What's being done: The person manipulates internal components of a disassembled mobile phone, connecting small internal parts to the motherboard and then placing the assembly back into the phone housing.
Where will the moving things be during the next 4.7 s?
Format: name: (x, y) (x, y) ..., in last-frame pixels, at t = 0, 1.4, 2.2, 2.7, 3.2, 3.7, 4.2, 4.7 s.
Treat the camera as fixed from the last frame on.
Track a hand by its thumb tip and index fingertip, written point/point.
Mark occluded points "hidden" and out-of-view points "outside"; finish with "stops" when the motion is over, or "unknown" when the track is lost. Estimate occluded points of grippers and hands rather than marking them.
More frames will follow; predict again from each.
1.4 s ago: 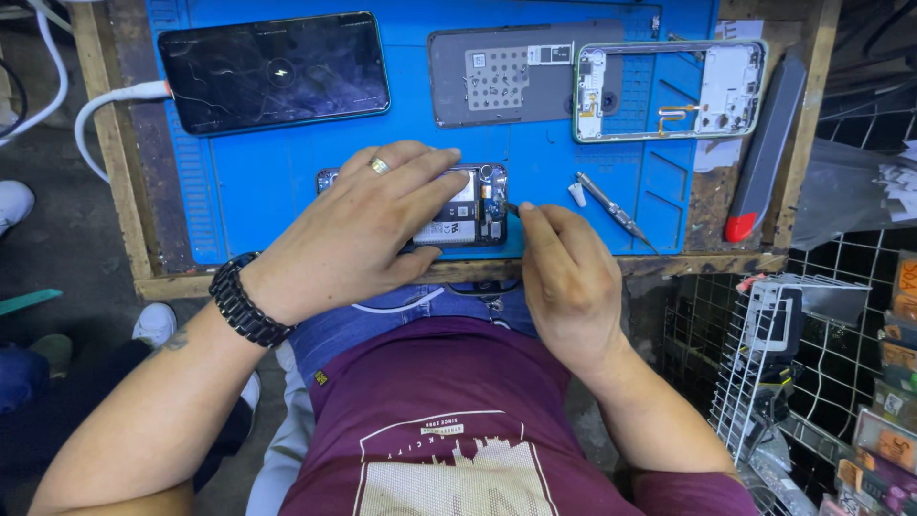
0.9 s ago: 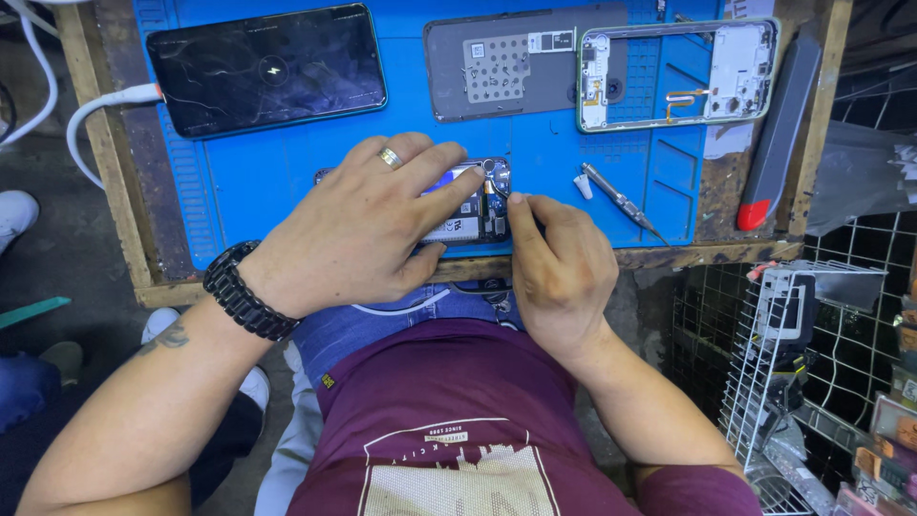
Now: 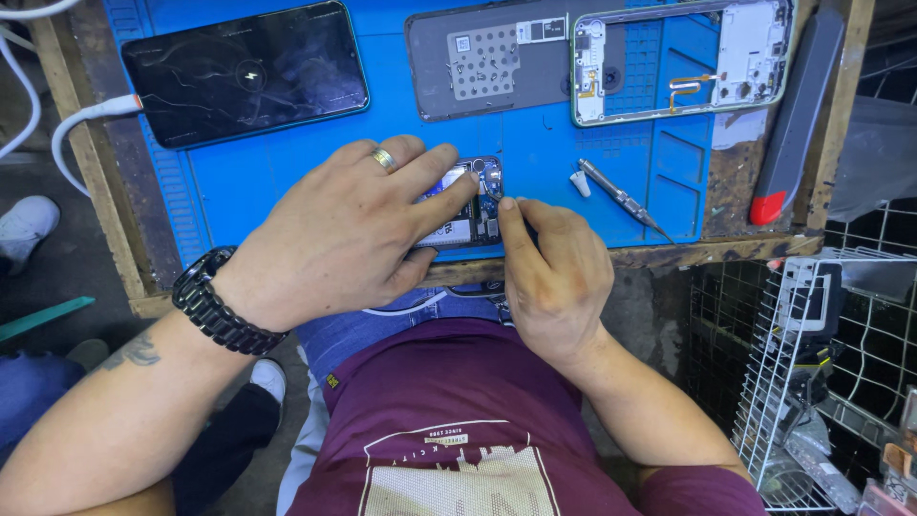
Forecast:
black curved tweezers: (527, 226) (529, 240) (529, 244) (528, 242) (529, 243) (526, 242) (547, 232) (574, 219)
left hand: (423, 251)/(463, 183) (418, 254)/(462, 188) (423, 248)/(461, 188) (425, 252)/(466, 188) (424, 248)/(462, 189) (422, 248)/(462, 189) (420, 256)/(469, 180) (454, 347)/(479, 280)
right hand: (516, 234)/(503, 197) (513, 242)/(503, 207) (515, 246)/(505, 212) (511, 247)/(504, 214) (512, 249)/(503, 213) (510, 253)/(501, 215) (547, 249)/(543, 220) (575, 244)/(562, 207)

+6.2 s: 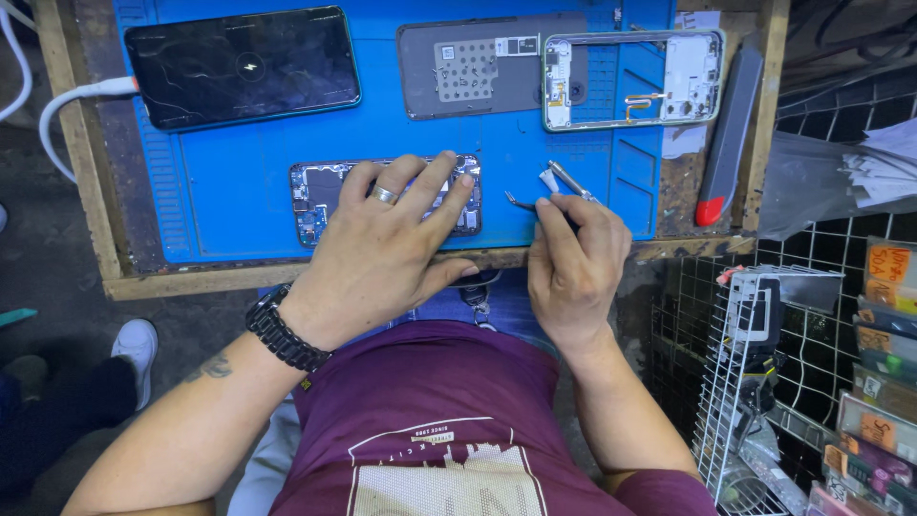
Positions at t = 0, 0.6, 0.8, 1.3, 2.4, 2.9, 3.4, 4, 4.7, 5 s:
opened phone assembly with screen and motherboard: (384, 199) (409, 197) (406, 200) (422, 189) (422, 189) (409, 198) stops
light green phone housing frame: (632, 80) (640, 79) (655, 79) (480, 146) (354, 196) (316, 225) (312, 231) (317, 230) (303, 227) (303, 227)
left hand: (467, 274)/(466, 181) (419, 239)/(407, 159) (371, 231)/(354, 162) (414, 172)/(416, 88) (278, 227)/(249, 162) (325, 269)/(291, 165) (331, 266)/(294, 159) (331, 274)/(317, 185) (297, 263)/(331, 226) (290, 264)/(329, 228)
right hand: (544, 225)/(545, 200) (695, 141)/(689, 124) (730, 138)/(720, 118) (613, 177)/(589, 175) (416, 258)/(392, 124) (405, 277)/(347, 160) (384, 273)/(346, 234) (391, 283)/(363, 234) stops

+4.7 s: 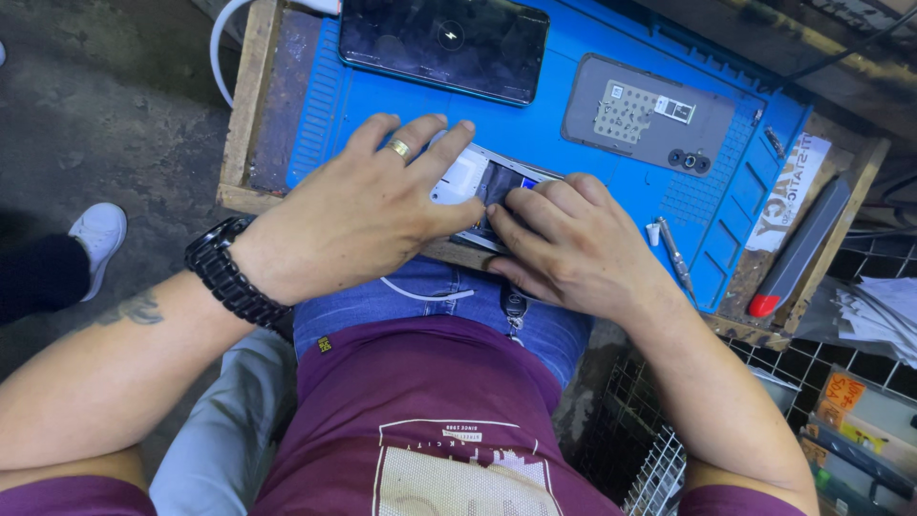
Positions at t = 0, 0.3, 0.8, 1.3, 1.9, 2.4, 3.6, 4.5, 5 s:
opened phone assembly with screen and motherboard: (496, 196) (495, 197) (496, 196) (496, 199) (498, 199) (504, 202) (507, 206) stops
left hand: (431, 223)/(478, 199) (422, 221)/(474, 200) (433, 222)/(469, 189) (437, 234)/(464, 164) (437, 236)/(461, 166) (436, 239)/(463, 167) (438, 241)/(463, 189) (438, 239)/(462, 198) (436, 239)/(460, 201)

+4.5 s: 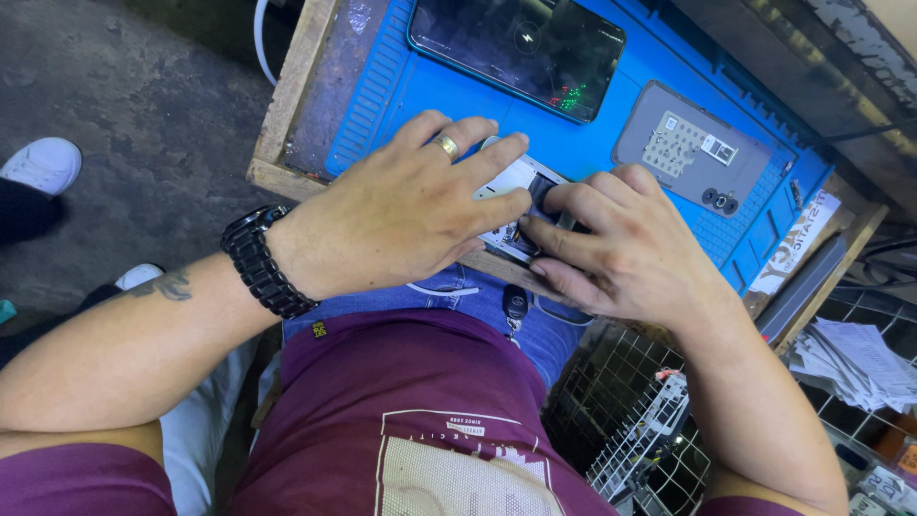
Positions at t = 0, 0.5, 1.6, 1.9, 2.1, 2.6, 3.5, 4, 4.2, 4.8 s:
opened phone assembly with screen and motherboard: (533, 208) (536, 211) (532, 211) (535, 209) (534, 211) (532, 215) (540, 208) (562, 216) (554, 214) (563, 209)
light green phone housing frame: (533, 208) (536, 211) (532, 211) (535, 209) (534, 211) (532, 215) (540, 209) (561, 218) (554, 214) (563, 209)
left hand: (482, 239)/(516, 201) (482, 239)/(514, 204) (476, 227)/(507, 215) (476, 228)/(499, 216) (477, 230)/(496, 219) (480, 229)/(527, 182) (485, 232)/(520, 206) (467, 217)/(521, 203) (479, 219)/(526, 195) (482, 212)/(508, 123)
right hand: (541, 270)/(529, 230) (539, 272)/(527, 229) (541, 269)/(532, 228) (543, 270)/(532, 228) (540, 270)/(530, 225) (539, 269)/(531, 224) (565, 272)/(572, 222) (630, 261)/(651, 226) (596, 285)/(630, 231) (561, 273)/(596, 186)

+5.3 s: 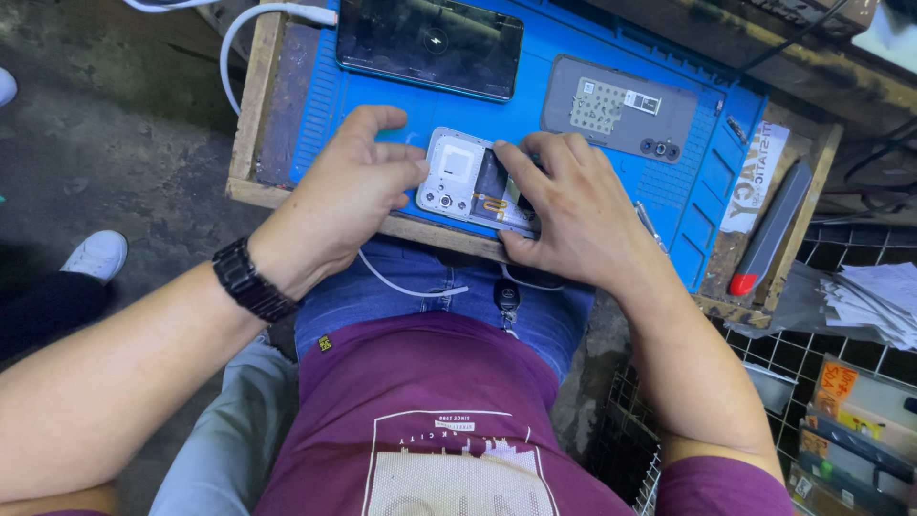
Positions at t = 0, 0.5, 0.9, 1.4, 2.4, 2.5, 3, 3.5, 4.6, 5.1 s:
opened phone assembly with screen and motherboard: (497, 186) (548, 177) (584, 158) (607, 164) (589, 158) (571, 148) (527, 128) (502, 147) (552, 220) (556, 232)
light green phone housing frame: (497, 186) (545, 174) (592, 152) (621, 163) (594, 148) (572, 138) (526, 121) (497, 136) (557, 211) (557, 223)
left hand: (424, 167)/(409, 117) (498, 171)/(521, 112) (564, 229)/(583, 101) (583, 247)/(612, 124) (578, 216)/(598, 110) (521, 174)/(495, 67) (445, 116)/(458, 85) (473, 141)/(477, 111) (553, 243)/(561, 204) (538, 251)/(544, 214)
right hand: (511, 236)/(503, 147) (537, 233)/(563, 140) (549, 236)/(597, 141) (565, 254)/(598, 154) (652, 183)/(662, 150) (673, 172)/(680, 146) (585, 185)/(587, 176) (519, 199)/(504, 206) (573, 233)/(574, 193) (590, 248)/(594, 207)

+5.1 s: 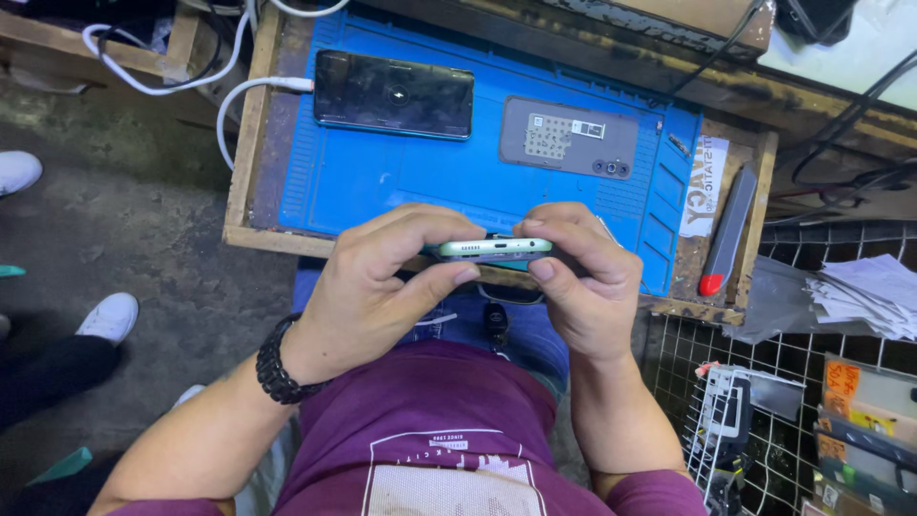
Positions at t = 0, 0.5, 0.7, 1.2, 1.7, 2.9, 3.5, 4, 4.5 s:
opened phone assembly with screen and motherboard: (494, 255) (491, 262) (493, 263) (487, 261) (478, 246) (447, 247) (435, 251) (426, 231) (391, 227)
light green phone housing frame: (494, 247) (491, 257) (493, 261) (487, 258) (481, 243) (446, 243) (434, 248) (426, 224) (390, 217)
left hand: (473, 273)/(475, 240) (467, 273)/(469, 249) (469, 277)/(467, 252) (470, 272)/(461, 249) (475, 256)/(488, 222) (442, 258)/(439, 228) (436, 264)/(420, 242) (389, 231)/(393, 210) (374, 225)/(373, 204)
right hand: (531, 266)/(531, 229) (531, 275)/(532, 245) (531, 277)/(532, 246) (526, 275)/(528, 245) (507, 260)/(510, 228) (462, 255)/(462, 230) (442, 261)/(443, 238) (472, 243)/(464, 217) (419, 236)/(408, 213)

